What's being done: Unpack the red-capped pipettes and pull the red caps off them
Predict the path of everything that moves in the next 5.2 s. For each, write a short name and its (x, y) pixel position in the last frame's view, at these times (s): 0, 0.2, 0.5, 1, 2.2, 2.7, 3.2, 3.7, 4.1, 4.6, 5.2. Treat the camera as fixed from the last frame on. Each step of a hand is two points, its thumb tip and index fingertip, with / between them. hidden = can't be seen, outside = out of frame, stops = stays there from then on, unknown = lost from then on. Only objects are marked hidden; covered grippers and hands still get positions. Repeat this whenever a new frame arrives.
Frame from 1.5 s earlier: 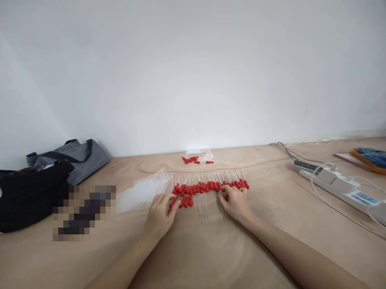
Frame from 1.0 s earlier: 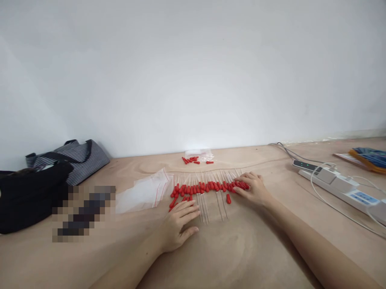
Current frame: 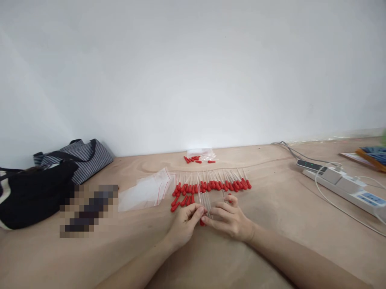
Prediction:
red rubber cap: (201, 221) (198, 211) (202, 214) (204, 215) (169, 204) stops
clear glass pipette tube: (206, 211) (209, 209) (212, 212) (212, 214) (224, 201) (225, 203) hidden hidden hidden hidden hidden
red rubber cap: hidden hidden hidden hidden (178, 189) (177, 187) (174, 179) (201, 208) (200, 213) (200, 213) (176, 192)
clear glass pipette tube: hidden hidden hidden hidden (178, 178) (178, 177) (178, 171) (210, 208) (208, 212) (207, 213) (232, 197)
left hand: (204, 209)/(207, 217) (204, 213)/(201, 215) (205, 216)/(204, 214) (201, 213)/(199, 217) (169, 197)/(167, 196) (182, 188)/(180, 186) (173, 182)/(171, 180) (195, 211)/(197, 205) (201, 214)/(203, 213) (196, 212)/(202, 214) (178, 195)/(180, 192)
right hand: (212, 220)/(202, 221) (213, 213)/(203, 211) (214, 212)/(207, 213) (216, 212)/(206, 214) (226, 194)/(226, 190) (225, 192)/(225, 189) (227, 187)/(226, 186) (214, 207)/(206, 205) (215, 212)/(207, 213) (214, 213)/(210, 216) (228, 184)/(227, 193)

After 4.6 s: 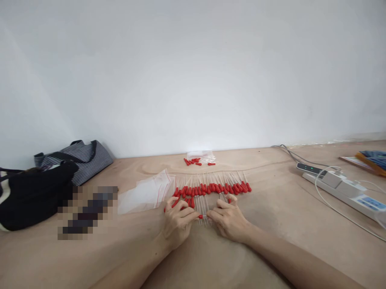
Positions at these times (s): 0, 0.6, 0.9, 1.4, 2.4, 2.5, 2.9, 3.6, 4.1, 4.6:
red rubber cap: (200, 217) (176, 195) (164, 193) (166, 207) stops
clear glass pipette tube: (207, 216) (232, 201) (227, 207) (229, 210) hidden hidden hidden hidden hidden hidden
red rubber cap: hidden hidden (176, 192) (176, 192) (202, 211) (203, 212) (203, 214) (170, 193) (166, 207) (165, 206)
clear glass pipette tube: hidden hidden hidden (178, 182) (213, 207) (214, 210) (212, 213) (219, 193) (215, 209) (214, 210)
left hand: (196, 215)/(201, 218) (178, 198)/(180, 194) (166, 197)/(162, 194) (168, 200)/(165, 204) (198, 213)/(198, 214) (200, 214)/(200, 215) (202, 213)/(204, 214) (171, 195)/(172, 195) (167, 197)/(162, 200) (182, 192)/(176, 194)
right hand: (214, 216)/(210, 220) (228, 187)/(228, 196) (224, 195)/(224, 195) (225, 194)/(224, 193) (215, 207)/(210, 201) (216, 207)/(210, 206) (217, 214)/(205, 214) (226, 198)/(217, 194) (223, 207)/(218, 211) (223, 207)/(219, 209)

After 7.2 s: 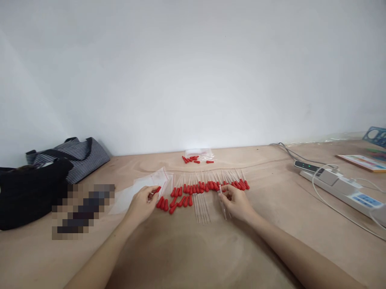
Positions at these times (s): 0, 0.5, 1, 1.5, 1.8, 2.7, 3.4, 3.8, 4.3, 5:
red rubber cap: (157, 189) (166, 197) hidden hidden hidden hidden hidden hidden hidden hidden
red rubber cap: (174, 192) (174, 192) (174, 191) (170, 179) (198, 209) (197, 216) (169, 190) (160, 191) (162, 191) (162, 198)
clear glass pipette tube: hidden (175, 181) (176, 180) (176, 176) (207, 208) (206, 216) (228, 188) (230, 199) (229, 204) (232, 205)
left hand: (158, 193)/(161, 189) (169, 199)/(165, 199) (176, 189)/(171, 194) (172, 181)/(171, 186) (196, 208)/(193, 213) (191, 212)/(194, 217) (168, 192)/(171, 189) (160, 193)/(161, 185) (164, 194)/(162, 187) (166, 196)/(163, 193)
right hand: (221, 195)/(219, 193) (218, 198)/(215, 192) (221, 193)/(219, 192) (224, 191)/(222, 185) (211, 207)/(206, 203) (213, 217)/(197, 213) (230, 186)/(226, 193) (228, 191)/(228, 197) (228, 195)/(228, 195) (230, 194)/(232, 197)

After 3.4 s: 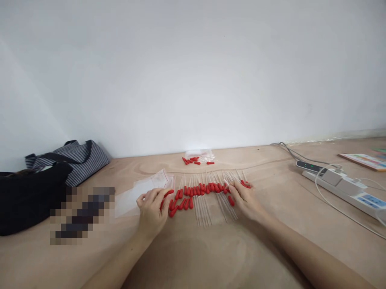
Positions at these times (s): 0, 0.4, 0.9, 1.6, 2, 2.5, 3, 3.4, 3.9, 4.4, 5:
red rubber cap: (169, 193) (160, 193) (162, 194) (162, 201) hidden hidden hidden hidden hidden hidden hidden
clear glass pipette tube: (229, 189) (231, 201) (231, 205) (233, 207) (231, 209) hidden hidden hidden hidden hidden hidden
red rubber cap: hidden hidden hidden (180, 194) (181, 191) (180, 192) (178, 188) (200, 219) (201, 221) (200, 220) (165, 195)
clear glass pipette tube: hidden hidden hidden (181, 183) (181, 180) (182, 180) (184, 177) (209, 217) (210, 221) (208, 220) (235, 204)
left hand: (168, 195)/(171, 192) (160, 196)/(161, 187) (164, 197)/(162, 190) (167, 198)/(164, 195) (183, 189)/(181, 189) (180, 189)/(178, 190) (179, 187)/(180, 186) (199, 220)/(201, 221) (200, 220)/(199, 224) (188, 217)/(198, 221) (164, 198)/(166, 193)
right hand: (231, 188)/(227, 195) (229, 193)/(229, 199) (229, 196)/(229, 197) (231, 195)/(233, 199) (238, 193)/(236, 195) (238, 194)/(236, 196) (232, 193)/(230, 193) (214, 217)/(207, 215) (212, 221)/(210, 224) (214, 219)/(218, 229) (234, 199)/(236, 205)

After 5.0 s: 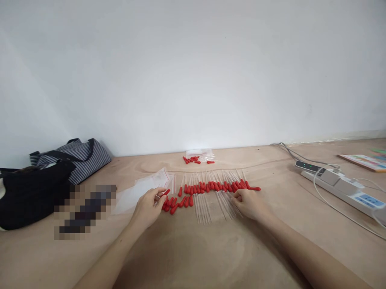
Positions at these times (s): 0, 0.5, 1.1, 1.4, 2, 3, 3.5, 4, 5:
red-capped glass pipette: (255, 189) (255, 189) (254, 192) (240, 194) (234, 199) hidden hidden hidden hidden
red rubber cap: (180, 192) (180, 192) (180, 192) (180, 192) (177, 186) (204, 216) (183, 197) (175, 186) hidden
clear glass pipette tube: (182, 181) (182, 181) (182, 181) (182, 181) (181, 178) (211, 215) (221, 194) (220, 202) (219, 209)
left hand: (165, 196)/(167, 191) (164, 196)/(162, 193) (164, 197)/(163, 194) (166, 196)/(164, 191) (176, 188)/(174, 191) (197, 214)/(204, 215) (186, 200)/(190, 201) (177, 189)/(176, 187) (182, 181)/(180, 187)
right hand: (233, 197)/(235, 203) (230, 197)/(229, 197) (256, 195)/(256, 197) (235, 197)/(238, 203) (231, 192)/(234, 200) (217, 215)/(209, 214) (226, 200)/(214, 194) (220, 194)/(218, 194) (227, 194)/(226, 195)

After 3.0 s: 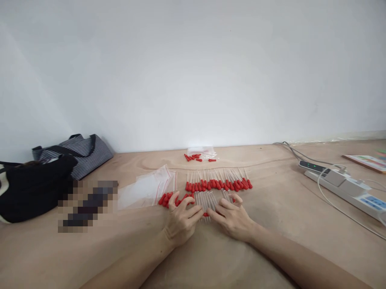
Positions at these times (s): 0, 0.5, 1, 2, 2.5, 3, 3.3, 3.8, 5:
red rubber cap: (205, 214) (184, 195) (177, 184) hidden hidden hidden hidden hidden hidden
clear glass pipette tube: (212, 214) (223, 192) (221, 200) (220, 207) hidden hidden hidden hidden hidden
red rubber cap: hidden hidden (187, 187) (182, 183) (200, 207) (204, 213) (203, 216) (185, 195) hidden
clear glass pipette tube: hidden hidden (187, 176) (186, 172) (209, 206) (212, 212) (210, 215) (221, 198) (223, 205)
left hand: (198, 212)/(205, 214) (187, 198)/(191, 199) (177, 187)/(177, 184) (183, 179)/(181, 185) (197, 205)/(197, 209) (200, 212)/(207, 211) (196, 214)/(204, 215) (185, 196)/(187, 195) (189, 184)/(184, 189)
right hand: (218, 213)/(210, 212) (227, 199)/(216, 193) (221, 192)/(219, 193) (229, 192)/(227, 193) (212, 207)/(206, 202) (215, 212)/(208, 211) (216, 214)/(204, 212) (220, 192)/(219, 198) (225, 190)/(223, 192)

